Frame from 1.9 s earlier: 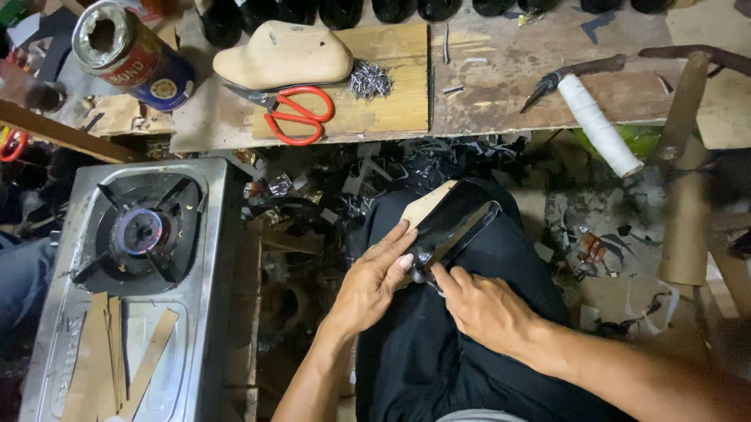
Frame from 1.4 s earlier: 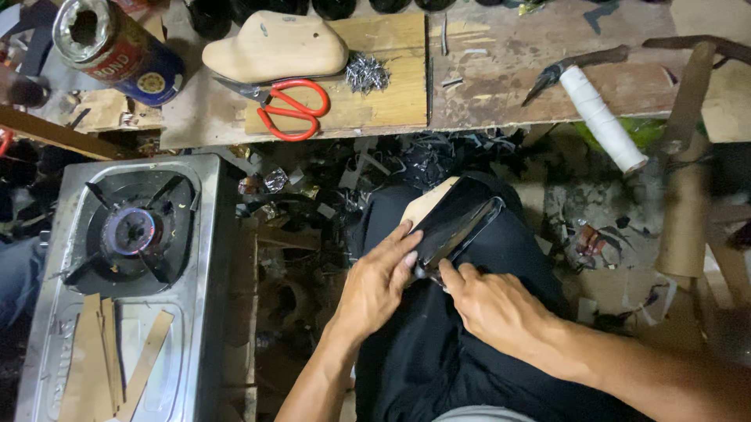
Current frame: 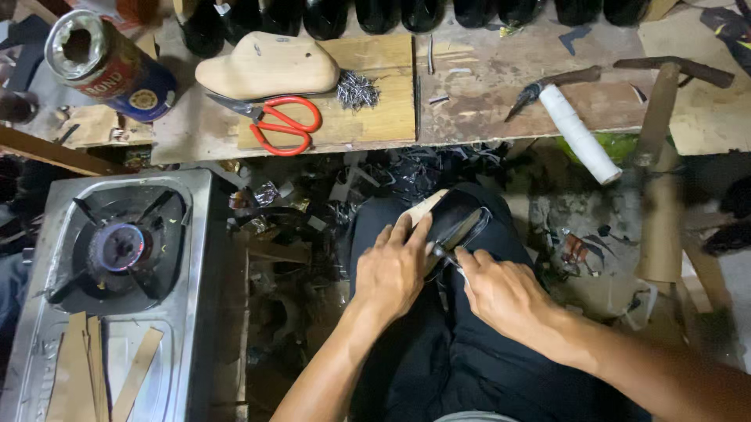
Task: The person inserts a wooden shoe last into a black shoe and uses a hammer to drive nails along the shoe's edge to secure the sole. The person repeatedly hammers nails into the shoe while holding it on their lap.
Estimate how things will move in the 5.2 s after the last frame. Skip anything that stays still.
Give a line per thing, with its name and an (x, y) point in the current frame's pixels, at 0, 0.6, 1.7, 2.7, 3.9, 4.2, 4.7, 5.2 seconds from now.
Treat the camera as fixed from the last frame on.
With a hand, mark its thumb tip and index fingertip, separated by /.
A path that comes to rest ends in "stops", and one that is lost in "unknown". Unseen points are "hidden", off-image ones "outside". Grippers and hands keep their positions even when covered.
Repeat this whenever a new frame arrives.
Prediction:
black shoe on a wooden last: (444, 229) (445, 228) (448, 237) (433, 230) (427, 227) (404, 242) (419, 220) (428, 206)
metal pliers with white-wrapped handles: (453, 263) (485, 244) (478, 249) (443, 274) (437, 283) (451, 319) (447, 316) (465, 307)
left hand: (426, 257)/(426, 217) (429, 255)/(431, 213) (442, 248)/(428, 208) (403, 279)/(385, 232) (397, 277)/(382, 224) (488, 394)/(505, 350) (484, 212)/(470, 170) (418, 211)/(393, 166)
right hand: (475, 282)/(464, 248) (489, 258)/(480, 238) (480, 258)/(488, 261) (443, 285)/(449, 277) (436, 292)/(450, 290) (455, 326)/(461, 318) (445, 320)/(452, 315) (461, 313)/(455, 313)

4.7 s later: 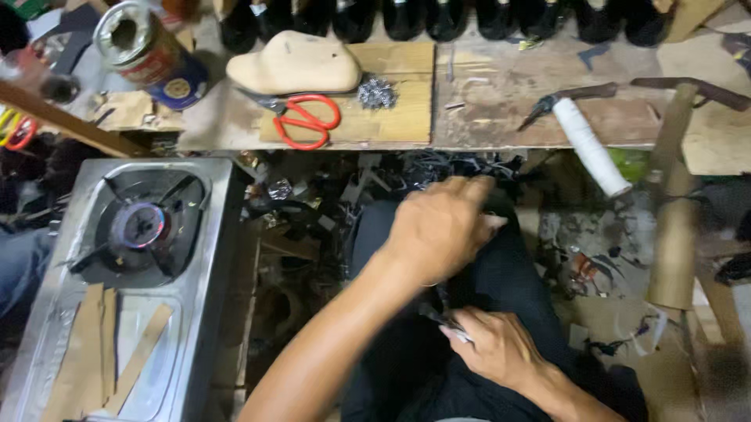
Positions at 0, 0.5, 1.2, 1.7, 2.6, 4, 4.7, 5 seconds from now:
black shoe on a wooden last: (434, 229) (442, 216) (447, 238) (462, 251) (459, 245) (464, 255) (470, 246) (472, 249)
metal pliers with white-wrapped handles: (453, 328) (472, 321) (455, 294) (458, 303) (496, 276) (487, 306) (488, 293) (488, 287)
left hand: (499, 226)/(487, 185) (433, 221)/(412, 176) (413, 291)/(424, 252) (431, 289)/(438, 246) (432, 274)/(442, 238) (446, 282)/(452, 238) (459, 265)/(459, 230) (458, 266)/(458, 230)
right hand: (451, 332)/(459, 327) (468, 326)/(461, 326) (463, 307)/(454, 268) (465, 321)/(467, 281) (505, 292)/(491, 256) (483, 314)/(475, 298) (486, 303)/(481, 278) (500, 308)/(495, 271)

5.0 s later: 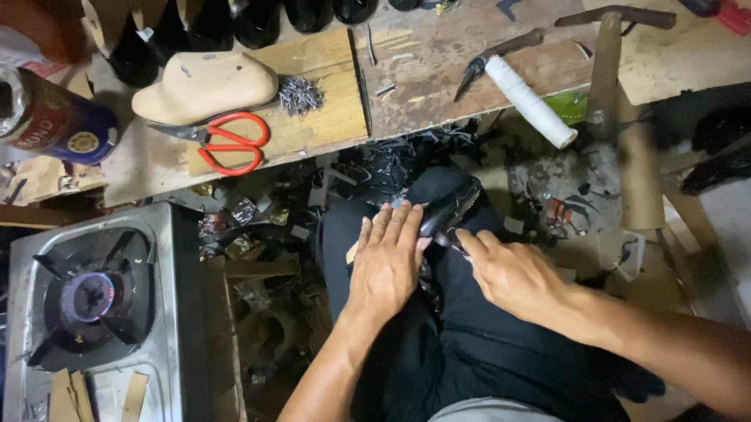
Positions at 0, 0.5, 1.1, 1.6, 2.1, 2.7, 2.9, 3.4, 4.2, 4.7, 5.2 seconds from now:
black shoe on a wooden last: (435, 218) (427, 214) (424, 213) (405, 218) (405, 214) (408, 209) (411, 212) (404, 213) (433, 258) (412, 299) (380, 286)
metal pliers with white-wrapped handles: (461, 251) (471, 244) (466, 230) (458, 216) (438, 255) (419, 251) (433, 246) (463, 223) (536, 242) (509, 259) (456, 281)
left hand: (424, 240)/(416, 204) (419, 232)/(409, 194) (415, 228)/(406, 188) (357, 265)/(346, 232) (352, 265)/(353, 234) (355, 259)/(356, 229) (354, 260)/(355, 230) (352, 260)/(352, 231) (354, 317)/(355, 252) (364, 310)/(346, 256) (251, 268)/(255, 235)
right hand: (477, 269)/(464, 234) (473, 256)/(471, 239) (456, 240)/(464, 241) (456, 227)/(469, 228) (437, 270)/(446, 263) (421, 262)/(430, 257) (427, 254)/(437, 247) (447, 233)/(450, 227) (549, 220)/(500, 247) (512, 302)/(479, 263) (450, 344)/(432, 262)

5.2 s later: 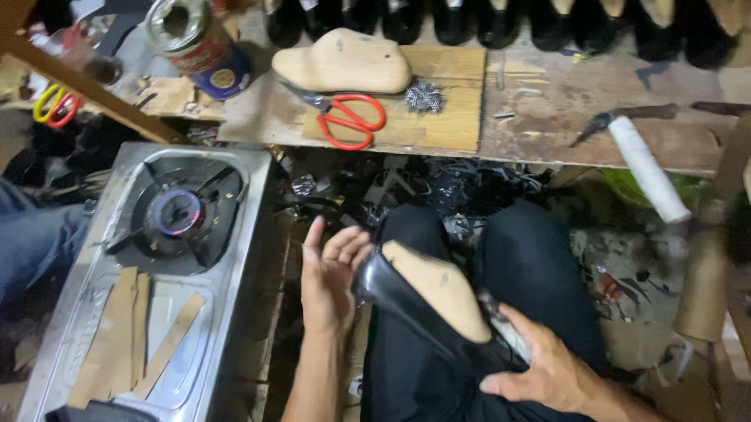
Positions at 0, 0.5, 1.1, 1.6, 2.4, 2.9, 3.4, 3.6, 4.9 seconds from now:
black shoe on a wooden last: (428, 307) (214, 214) (382, 291) (506, 346) (500, 358) (505, 364) (512, 372) (507, 372) (506, 374)
metal pliers with white-wrapped handles: (507, 329) (273, 208) (437, 272) (553, 331) (526, 334) (531, 321) (542, 328) (527, 331) (522, 326)
left hand: (326, 249)/(333, 220) (393, 274)/(390, 263) (316, 285)/(275, 227) (513, 302)/(483, 245) (501, 296)/(497, 265) (513, 312)/(514, 260) (524, 314)/(521, 265) (511, 298)/(518, 271) (490, 280)/(509, 283)
right hand: (486, 389)/(486, 302) (275, 260)/(260, 180) (471, 279)/(416, 282) (548, 344)/(537, 325) (528, 347)/(527, 300) (548, 350)/(537, 288) (563, 358)/(551, 300) (532, 350)/(536, 297) (524, 338)/(536, 337)

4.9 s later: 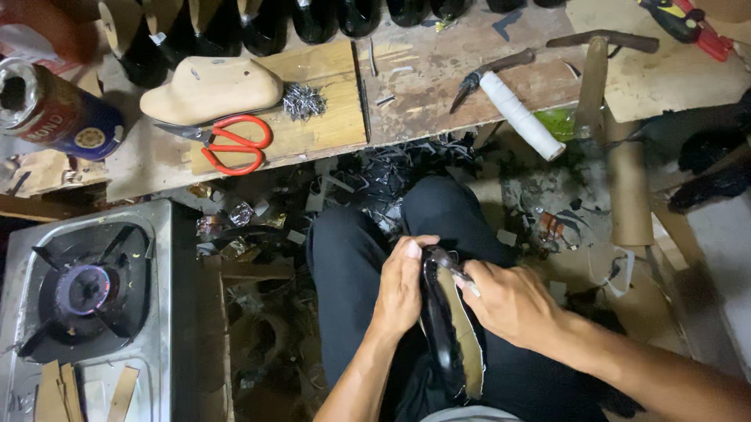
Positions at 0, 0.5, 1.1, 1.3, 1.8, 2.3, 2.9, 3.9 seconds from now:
black shoe on a wooden last: (452, 328) (454, 332) (442, 325) (385, 273) (367, 262) (375, 252) (386, 258) (414, 237)
metal pliers with white-wrapped handles: (462, 279) (489, 308) (464, 307) (442, 302) (404, 279) (389, 296) (396, 307) (503, 374)
left hand: (413, 247)/(436, 243) (409, 249)/(431, 249) (396, 250)/(419, 247) (353, 269)/(362, 242) (361, 272)/(353, 242) (350, 266)/(345, 242) (364, 279)/(359, 253) (375, 287)/(356, 238)
right hand: (466, 289)/(477, 284) (478, 313)/(484, 310) (465, 320)/(477, 317) (438, 310)/(441, 304) (422, 294)/(405, 249) (400, 302)/(385, 258) (408, 319)/(396, 280) (494, 354)/(472, 321)

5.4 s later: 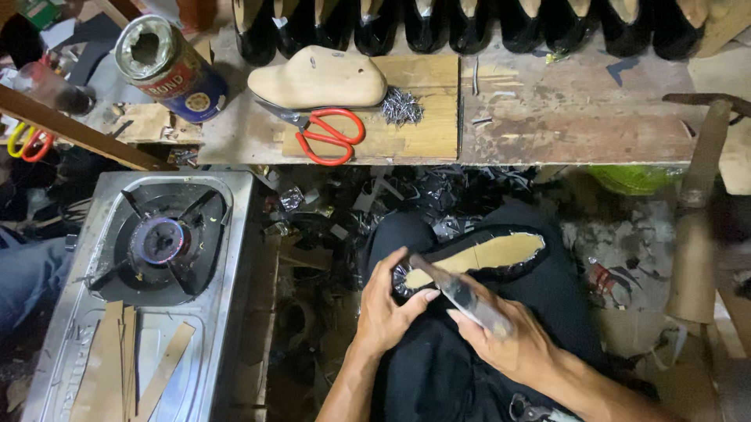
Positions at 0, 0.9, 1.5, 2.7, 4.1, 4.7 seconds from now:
hammer with white-wrapped handle: (475, 311) (454, 306) (525, 367) (721, 390) (563, 297) (569, 311)
left hand: (434, 297)/(403, 249) (432, 292)/(408, 246) (436, 290)/(407, 246) (466, 292)/(451, 221) (460, 293)/(440, 239) (460, 307)/(442, 241)
right hand: (459, 321)/(461, 279) (451, 323)/(453, 294) (494, 346)/(509, 306) (709, 379)/(647, 354) (542, 320)/(551, 302) (546, 329)/(551, 306)

